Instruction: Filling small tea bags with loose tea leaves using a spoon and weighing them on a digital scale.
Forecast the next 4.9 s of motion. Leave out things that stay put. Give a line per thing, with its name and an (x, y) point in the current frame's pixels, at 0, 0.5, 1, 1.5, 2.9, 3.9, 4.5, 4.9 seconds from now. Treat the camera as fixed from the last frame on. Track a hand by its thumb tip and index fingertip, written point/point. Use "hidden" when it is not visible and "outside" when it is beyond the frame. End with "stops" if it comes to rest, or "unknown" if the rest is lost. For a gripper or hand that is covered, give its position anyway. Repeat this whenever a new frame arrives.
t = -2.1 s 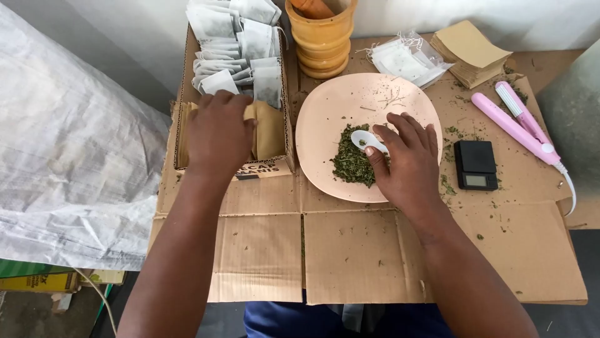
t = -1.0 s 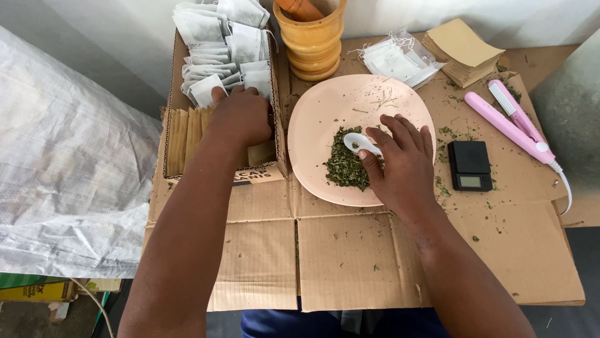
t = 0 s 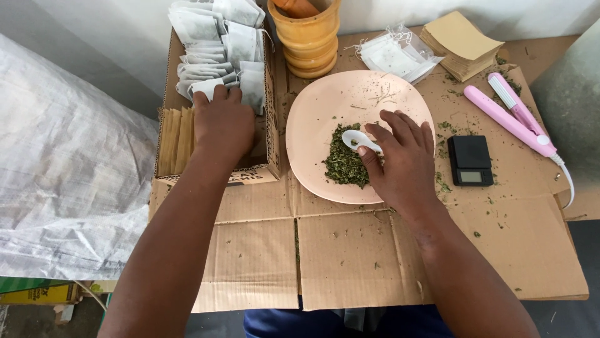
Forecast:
white drawstring tea bag: hidden hidden hidden hidden hidden (260, 47) (352, 141) (357, 134)
left hand: (240, 126)/(239, 124) (252, 129)/(247, 123) (247, 132)/(245, 122) (238, 108)/(242, 91) (244, 84)/(247, 76) (245, 28)/(256, 11) (346, 132)/(342, 114) (358, 150)/(345, 117)
right hand: (361, 147)/(369, 127) (360, 145)/(368, 127) (360, 146)/(368, 127) (359, 145)/(368, 127) (363, 146)/(368, 128) (371, 139)/(375, 119) (366, 150)/(380, 111) (373, 142)/(385, 112)

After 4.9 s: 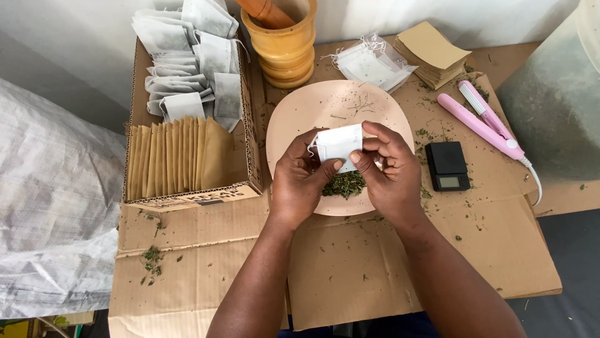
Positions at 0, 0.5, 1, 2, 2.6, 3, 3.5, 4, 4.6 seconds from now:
white drawstring tea bag: (339, 146) (337, 159) stops
left hand: (342, 162)/(326, 130) (335, 158)/(332, 147) stops

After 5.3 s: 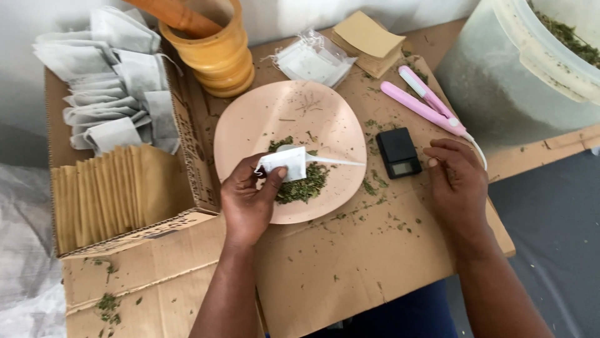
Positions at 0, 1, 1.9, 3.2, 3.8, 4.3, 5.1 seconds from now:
white drawstring tea bag: (284, 164) (282, 164) (283, 165) (283, 165) (283, 165) (304, 161) (316, 154)
right hand: (435, 157)/(426, 150) (437, 161)/(428, 149) (436, 161)/(427, 147) (432, 158)/(429, 143) (293, 179)/(291, 143) (315, 173)/(318, 137) (325, 165)/(332, 137)

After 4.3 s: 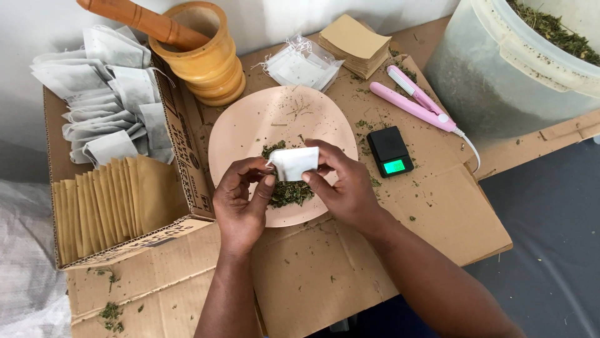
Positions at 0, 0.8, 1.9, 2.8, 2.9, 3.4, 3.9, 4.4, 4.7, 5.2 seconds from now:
white drawstring tea bag: (294, 163) (306, 157) (391, 133) stops
right hand: (305, 175)/(305, 139) (314, 166)/(319, 139) (403, 139)/(407, 123) (419, 131)/(417, 123) (419, 131)/(417, 122) (420, 132)/(417, 123) (420, 131)/(418, 121) (420, 131)/(417, 120) (420, 131)/(416, 120) (415, 130)/(414, 119)

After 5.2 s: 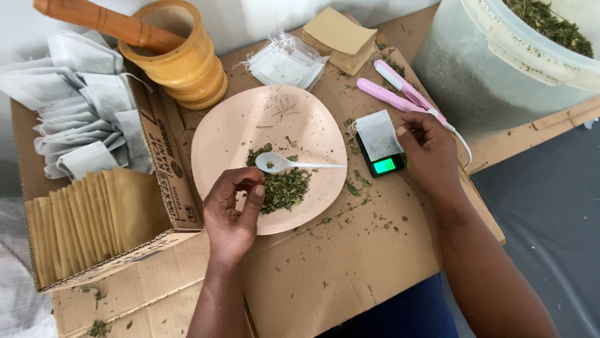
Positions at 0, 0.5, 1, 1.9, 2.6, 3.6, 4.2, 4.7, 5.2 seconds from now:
white drawstring tea bag: (379, 135) (379, 135) (329, 129) (230, 174) (236, 170) (255, 177) (249, 179) (257, 168) (263, 162)
white plastic spoon: (296, 164) (296, 164) (296, 164) (294, 164) (292, 158) (280, 163) (286, 151) (305, 144) (303, 145)
left hand: (259, 184)/(259, 172) (251, 183)/(252, 173) (255, 186)/(244, 165) (226, 174)/(229, 172) (226, 174)/(232, 171) (245, 176)/(241, 170) (240, 175)/(238, 168) (258, 183)/(228, 150) (260, 182)/(242, 158)
right hand: (405, 129)/(404, 117) (398, 128)/(398, 114) (352, 123)/(353, 99) (295, 170)/(293, 155) (302, 161)/(298, 154) (284, 161)/(278, 162) (297, 156)/(312, 110) (316, 140)/(312, 136) (311, 143)/(310, 137)

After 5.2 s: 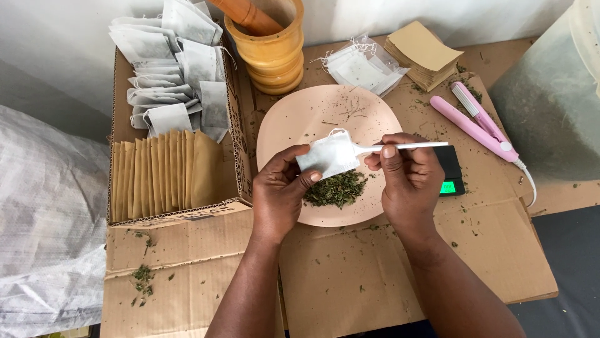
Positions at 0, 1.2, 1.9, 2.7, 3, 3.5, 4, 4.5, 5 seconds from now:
white drawstring tea bag: (328, 156) (332, 156) (327, 153) (326, 157) (323, 156) (317, 152) (293, 142) (292, 146) (294, 148)
white plastic spoon: (379, 147) (373, 147) (379, 143) (375, 145) (372, 145) (386, 136) (376, 146) (369, 149) (365, 152)
left hand: (321, 174)/(308, 148) (313, 170)/(308, 142) (309, 167)/(303, 141) (315, 172)/(307, 144) (311, 171)/(305, 145) (306, 167)/(297, 141) (285, 162)/(268, 131) (286, 166)/(273, 137) (284, 163)/(275, 137)
right hand: (388, 147)/(387, 141) (382, 142)/(379, 140) (392, 138)/(386, 135) (387, 139)/(382, 137) (387, 138)/(381, 137) (403, 129)/(397, 129) (389, 135)/(417, 122) (381, 143)/(414, 117) (384, 142)/(402, 116)

